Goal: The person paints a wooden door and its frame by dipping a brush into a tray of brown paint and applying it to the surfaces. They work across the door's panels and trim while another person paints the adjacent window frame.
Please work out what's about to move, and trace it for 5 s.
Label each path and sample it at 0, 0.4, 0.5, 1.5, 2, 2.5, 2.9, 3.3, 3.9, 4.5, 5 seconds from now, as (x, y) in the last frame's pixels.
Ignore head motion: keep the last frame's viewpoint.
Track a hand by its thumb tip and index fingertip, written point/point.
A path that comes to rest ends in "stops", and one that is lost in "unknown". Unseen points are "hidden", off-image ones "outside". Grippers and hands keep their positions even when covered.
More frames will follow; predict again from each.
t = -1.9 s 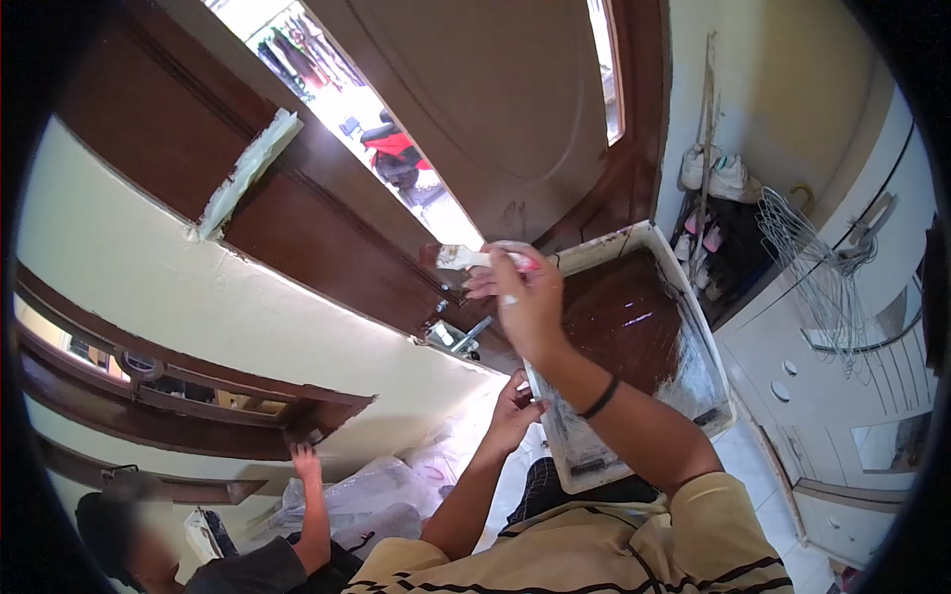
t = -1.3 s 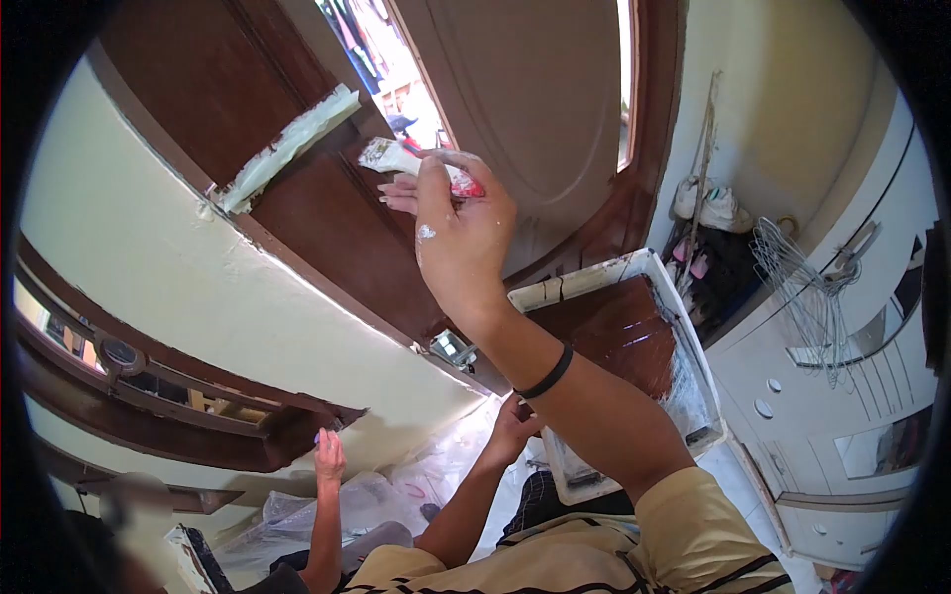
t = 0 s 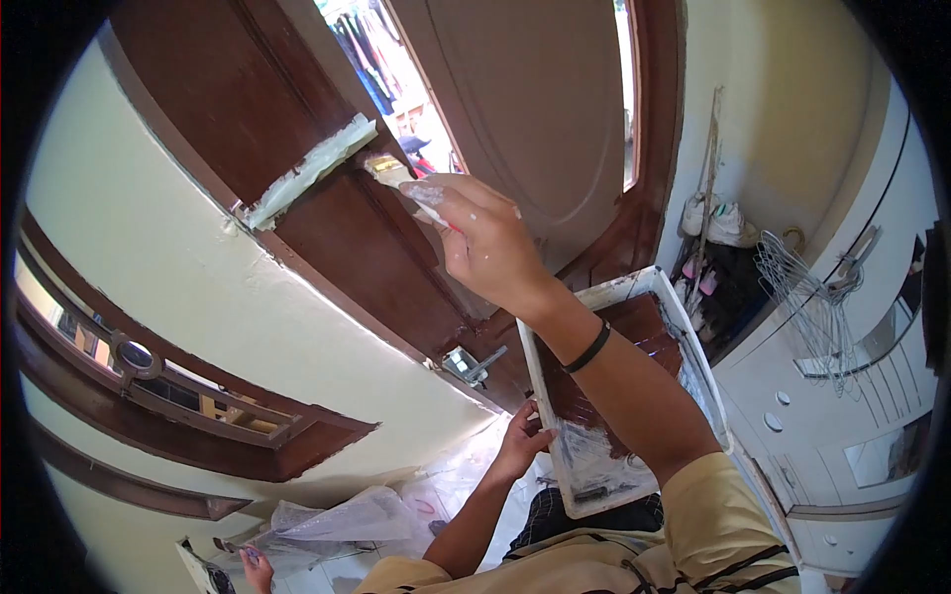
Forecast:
white paintbrush with red handle tip: (410, 190) (389, 208) (391, 209) (392, 198) (422, 245) (436, 292) (380, 231) (384, 226) (447, 300) (446, 307) (428, 289)
right hand: (437, 225)/(419, 200) (418, 253)/(400, 224) (420, 257)/(402, 228) (436, 240)/(403, 211) (450, 270)/(430, 254) (452, 323)/(440, 300) (401, 272)/(385, 253) (414, 275)/(389, 249) (470, 323)/(452, 305) (456, 337)/(448, 323) (442, 316)/(433, 304)

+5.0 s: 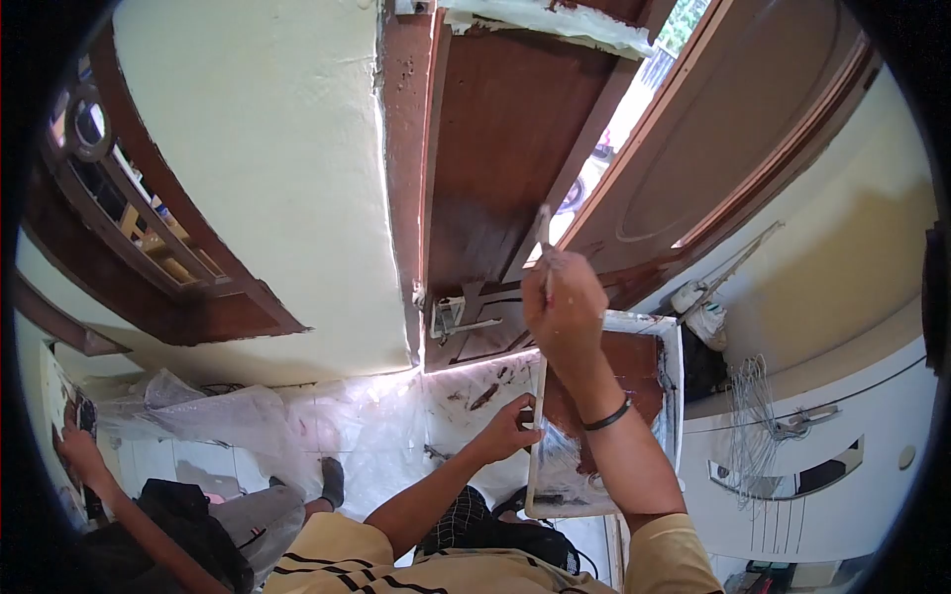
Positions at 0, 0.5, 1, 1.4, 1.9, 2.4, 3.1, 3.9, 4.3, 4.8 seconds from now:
white paintbrush with red handle tip: (544, 238) (529, 290) (599, 184) (524, 308) (703, 411) (663, 433) (649, 369) (546, 298) (522, 289) (507, 303)
white tray of brown paint: (606, 413) (612, 412) (617, 411) (621, 412) (648, 417) (666, 432) (626, 423) (597, 402) stops
left hand: (545, 434)/(541, 414) (547, 433)/(546, 411) (554, 435)/(554, 408) (560, 435)/(560, 410) (593, 447)/(593, 428) (613, 465)/(611, 446) (566, 449)/(568, 427) (534, 417)/(534, 394) stops
right hand: (536, 274)/(544, 258) (551, 327)/(538, 298) (605, 258)/(614, 217) (538, 335)/(528, 313) (710, 417)/(711, 411) (668, 439)/(669, 427) (672, 368)/(662, 365) (555, 307)/(552, 308) (526, 295)/(526, 297) (509, 306)/(510, 309)

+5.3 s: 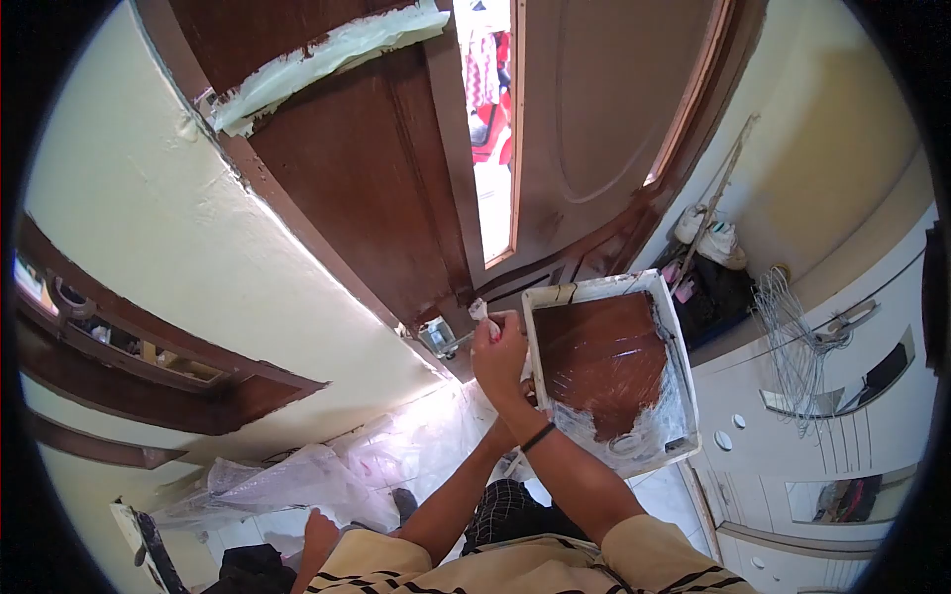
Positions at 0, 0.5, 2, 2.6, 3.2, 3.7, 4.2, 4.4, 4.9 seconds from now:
white paintbrush with red handle tip: (483, 316) (477, 323) (468, 242) (471, 256) (446, 318) (553, 276) (816, 410) hidden hidden
white tray of brown paint: (609, 373) (608, 369) (620, 363) (622, 376) (625, 378) (627, 378) (659, 369) (684, 377) (717, 396)
left hand: (554, 412)/(549, 388) (554, 411)/(549, 385) (562, 413)/(555, 392) (561, 417)/(555, 390) (559, 418)/(556, 388) (567, 413)/(562, 388) (588, 416)/(583, 394) (612, 430)/(608, 412) (658, 463)/(648, 444)
right hand: (485, 321)/(492, 319) (479, 334)/(486, 329) (495, 268)/(492, 256) (482, 272)/(487, 261) (480, 354)/(457, 328) (584, 309)/(580, 287) (819, 420)/(844, 385) unknown

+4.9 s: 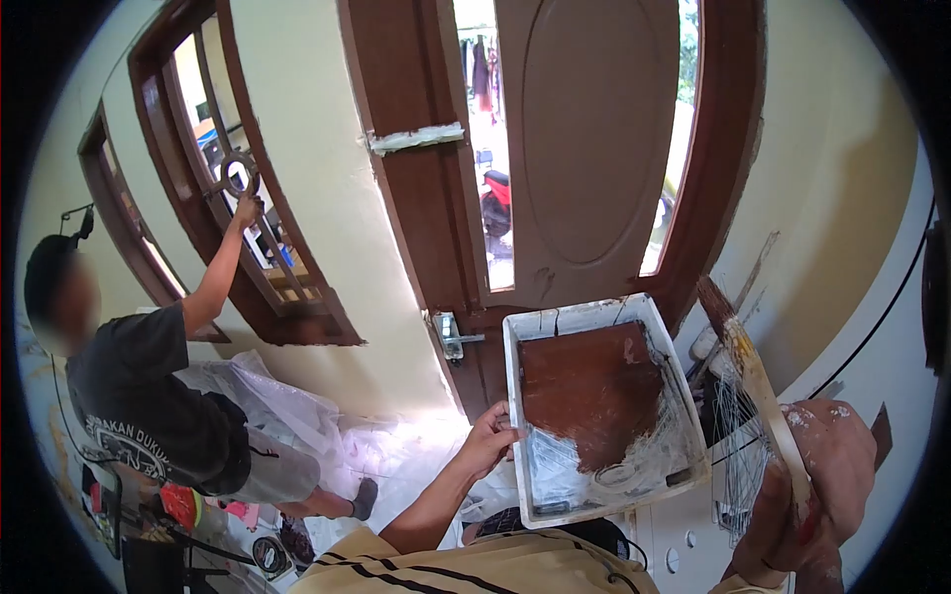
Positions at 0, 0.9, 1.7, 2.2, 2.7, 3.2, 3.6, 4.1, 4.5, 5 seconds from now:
white paintbrush with red handle tip: (762, 398) (721, 412) (740, 448) (718, 430) (719, 418) (612, 386) (606, 401) (615, 398) (647, 389) (649, 380)
left hand: (524, 434)/(524, 415) (544, 445)/(538, 427) (536, 453)/(532, 434) (542, 453)/(536, 435) stops
right hand: (780, 456)/(788, 429) (728, 435)/(725, 405) (750, 475)/(765, 452) (737, 427)/(737, 427) (741, 417)/(739, 415) (620, 395)/(620, 382) (616, 405)/(613, 395) (626, 394)/(621, 391) (671, 375)/(660, 380) (681, 371)/(667, 370)

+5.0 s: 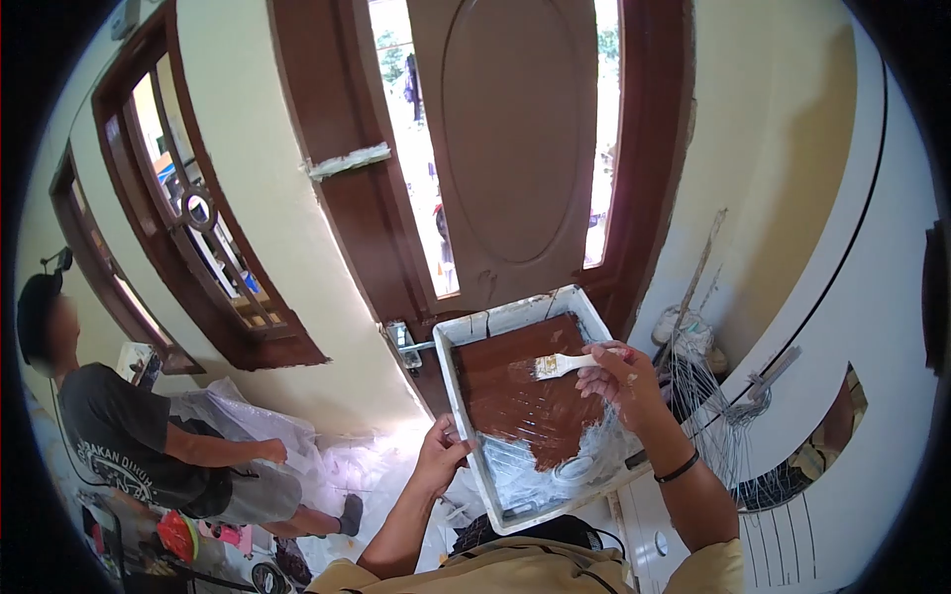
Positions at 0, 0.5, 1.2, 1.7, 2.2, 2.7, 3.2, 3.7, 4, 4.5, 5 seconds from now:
white paintbrush with red handle tip: (569, 362) (539, 333) (491, 343) (430, 334) (429, 332) (428, 335) (426, 334) (431, 330) (434, 328) (438, 329) (442, 328)
white tray of brown paint: (536, 405) (518, 388) (502, 397) (493, 415) (502, 429) (522, 447) (527, 449) (521, 427) (521, 423) (517, 412) (519, 411)
left hand: (476, 439)/(467, 422) (463, 417)/(460, 402) (450, 411)/(453, 397) (448, 436)/(459, 420) (229, 364)/(238, 345) (189, 367)/(200, 347) (188, 369)/(200, 350) (451, 439)/(456, 428) (450, 437)/(454, 425) (425, 431)/(429, 416) (449, 427)/(453, 412)
right hand: (601, 350)/(588, 351) (574, 333)/(561, 331) (507, 347)/(505, 345) (436, 337)/(436, 340) (433, 340)/(429, 339) (432, 345)/(429, 342) (429, 346)/(424, 336) (433, 341)/(431, 332) (434, 338)/(431, 329) (439, 339)/(435, 331) (442, 337)/(439, 330)

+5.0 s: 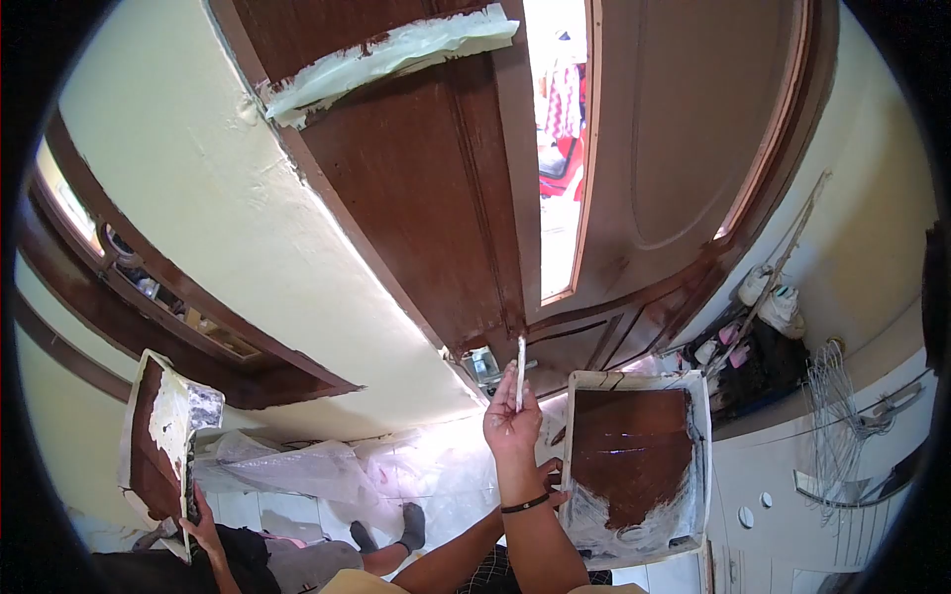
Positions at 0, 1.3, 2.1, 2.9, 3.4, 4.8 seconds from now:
white paintbrush with red handle tip: (522, 367) (535, 368) (529, 362) (524, 326) (522, 330) (628, 428)
left hand: (552, 497)/(549, 471) (570, 496)/(568, 465) (574, 495)/(571, 463) (567, 494)/(565, 459) (569, 496)/(570, 466) (571, 480)/(573, 454)
right hand: (525, 383)/(517, 370) (544, 387)/(540, 383) (528, 375)/(531, 370) (547, 349)/(542, 340) (542, 342)/(539, 336) (636, 440)/(640, 425)

